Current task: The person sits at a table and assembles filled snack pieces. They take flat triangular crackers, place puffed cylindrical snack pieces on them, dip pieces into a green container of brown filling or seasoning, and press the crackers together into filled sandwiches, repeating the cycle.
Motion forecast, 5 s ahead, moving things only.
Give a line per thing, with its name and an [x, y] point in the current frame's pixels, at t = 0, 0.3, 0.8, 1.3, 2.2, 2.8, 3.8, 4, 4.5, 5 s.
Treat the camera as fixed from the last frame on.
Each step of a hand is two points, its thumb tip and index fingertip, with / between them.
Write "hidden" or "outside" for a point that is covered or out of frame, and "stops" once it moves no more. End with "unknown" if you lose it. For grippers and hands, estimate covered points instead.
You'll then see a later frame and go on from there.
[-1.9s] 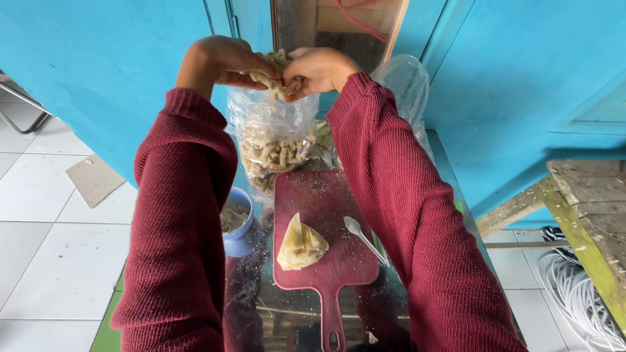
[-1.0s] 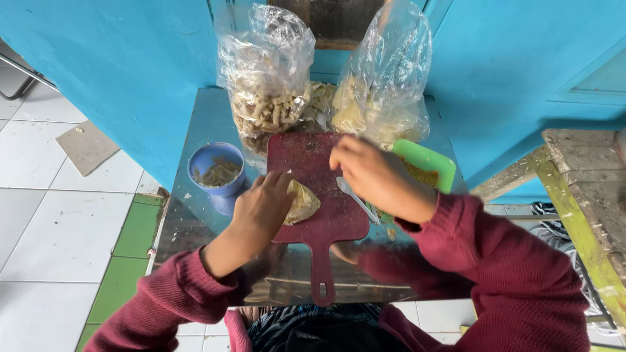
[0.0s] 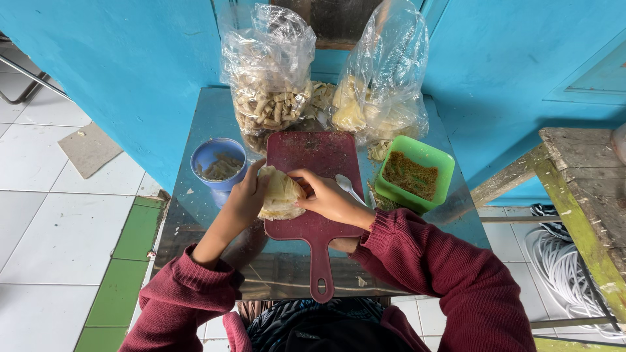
triangular pastry wrapper: [280, 184] [284, 173] [328, 214] [326, 214] [326, 215] [327, 214] [340, 214] [340, 214] [340, 214] [332, 213]
white plastic spoon: [351, 192] [350, 189] [348, 186] [345, 200] [336, 199] [345, 178] [349, 181] stops
left hand: [266, 177]/[264, 159] [270, 165]/[285, 151] [320, 205]/[320, 182] [316, 230]/[322, 209] [327, 238]/[332, 219] [330, 234]/[332, 222] [340, 225]/[340, 216] [319, 222]/[322, 213] [332, 223]/[320, 214] [323, 218]/[309, 218]
right hand: [295, 205]/[287, 176] [308, 192]/[299, 174] [345, 203]/[349, 198] [348, 207]/[354, 198] [345, 206]/[341, 200] [356, 188]/[348, 178] [387, 183]/[389, 176] [392, 179]/[392, 175] [384, 171]/[383, 167] [336, 220]/[333, 214]

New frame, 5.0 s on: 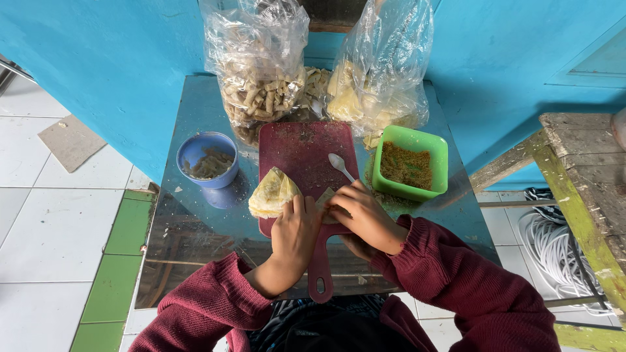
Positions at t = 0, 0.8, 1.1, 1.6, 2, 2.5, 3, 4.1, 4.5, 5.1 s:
left hand: [319, 210]/[305, 211] [328, 213]/[311, 204] [311, 209]/[306, 201] [319, 207]/[316, 191] [331, 214]/[334, 192] [331, 211]/[331, 198] [330, 214]/[325, 201] [327, 209]/[322, 204] [322, 219]/[325, 205] [317, 211]/[324, 196]
right hand: [333, 213]/[330, 207] [334, 210]/[334, 206] [336, 209]/[334, 205] [337, 211]/[339, 207] [350, 213]/[357, 206] [341, 209]/[343, 200] [339, 213]/[338, 208] [336, 211]/[337, 206] [338, 217]/[335, 210] [339, 209]/[336, 200]

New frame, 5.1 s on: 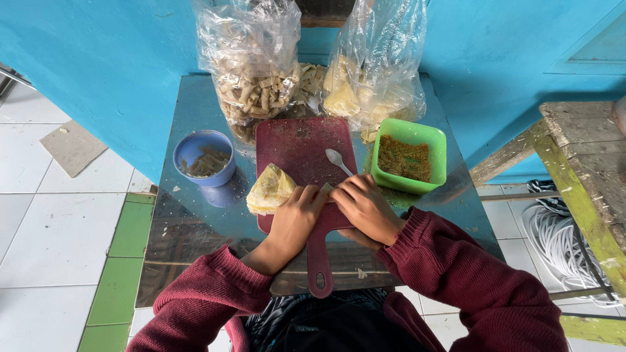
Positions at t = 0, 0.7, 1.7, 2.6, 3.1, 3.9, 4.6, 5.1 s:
triangular pastry wrapper: [328, 190] [322, 185] [306, 141] stops
triangular pastry wrapper: hidden hidden [276, 177] [250, 167] [282, 178] [323, 181] [330, 204] [333, 200]
left hand: [317, 208]/[324, 192] [312, 194]/[315, 174] [271, 180]/[265, 172] [243, 159]/[236, 158] [273, 177]/[266, 173] [314, 196]/[307, 180] [315, 197]/[308, 189] [333, 222]/[333, 208]
right hand: [339, 206]/[336, 197] [338, 198]/[328, 180] [310, 196]/[293, 189] [309, 192]/[293, 188] [292, 189]/[292, 176] [334, 182]/[334, 178] [349, 204]/[351, 191] [351, 184]/[349, 174]

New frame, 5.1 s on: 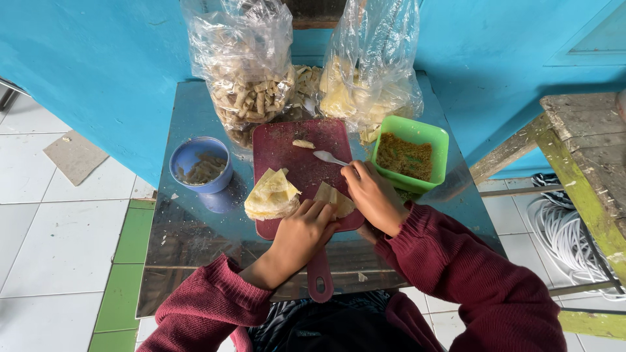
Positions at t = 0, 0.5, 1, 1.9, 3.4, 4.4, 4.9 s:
white plastic spoon: [338, 162] [335, 159] [341, 174] [336, 186] [340, 183] [334, 184] [343, 183]
left hand: [334, 223]/[333, 209] [320, 225]/[330, 209] [322, 227]/[331, 211] [328, 229]/[335, 212] stops
right hand: [351, 185]/[348, 175] [350, 172]/[337, 153] [349, 179]/[337, 169] [345, 200]/[326, 184] [352, 194]/[335, 179] [351, 186]/[330, 181] [355, 191]/[339, 182]

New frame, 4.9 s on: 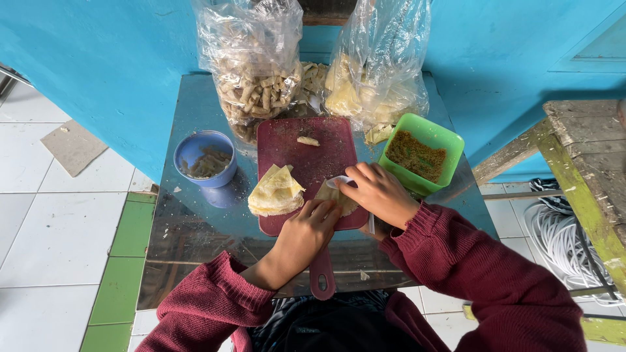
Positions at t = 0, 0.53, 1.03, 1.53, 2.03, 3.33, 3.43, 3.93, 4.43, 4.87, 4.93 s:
white plastic spoon: [345, 182] [344, 166] stops
left hand: [331, 226]/[337, 209] [332, 226]/[340, 205] [328, 226]/[342, 203] [326, 226]/[342, 203] [308, 214]/[312, 198] [319, 208]/[312, 198] [325, 209]/[313, 197] [327, 207]/[314, 196] [323, 205]/[317, 199] [323, 212]/[322, 203] [323, 213]/[324, 202]
right hand: [357, 190]/[341, 181] [354, 169]/[342, 157] [345, 166]/[352, 166] [416, 152]/[398, 150] [395, 164]/[397, 158] [330, 209]/[325, 201] [333, 208]/[326, 200] [337, 203]/[334, 200] [336, 201]/[337, 197] [351, 199]/[356, 192] [350, 201]/[357, 193]

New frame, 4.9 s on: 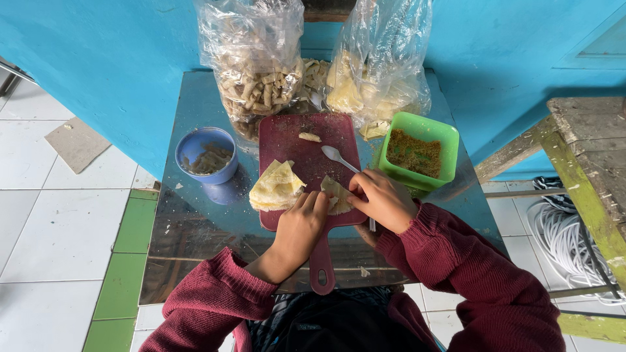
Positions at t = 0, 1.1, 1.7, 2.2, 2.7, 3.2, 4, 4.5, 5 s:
triangular pastry wrapper: [335, 197] [331, 194] [331, 193] [330, 191] [329, 188] [330, 187] [327, 181] [321, 177] [318, 139]
left hand: [325, 211]/[326, 200] [329, 210]/[326, 201] [326, 202]/[321, 198] [328, 199]/[323, 195] [327, 209]/[328, 197] [325, 197]/[324, 190] [317, 199]/[322, 179] [274, 177]/[284, 158] [289, 181]/[283, 162]
right hand: [351, 198]/[358, 191] [345, 205]/[336, 202] [339, 217]/[334, 197] [340, 199]/[338, 195] [342, 207]/[341, 199] [339, 200]/[339, 194] [339, 201]/[332, 184] [337, 184]/[324, 166] [321, 151]/[320, 142]

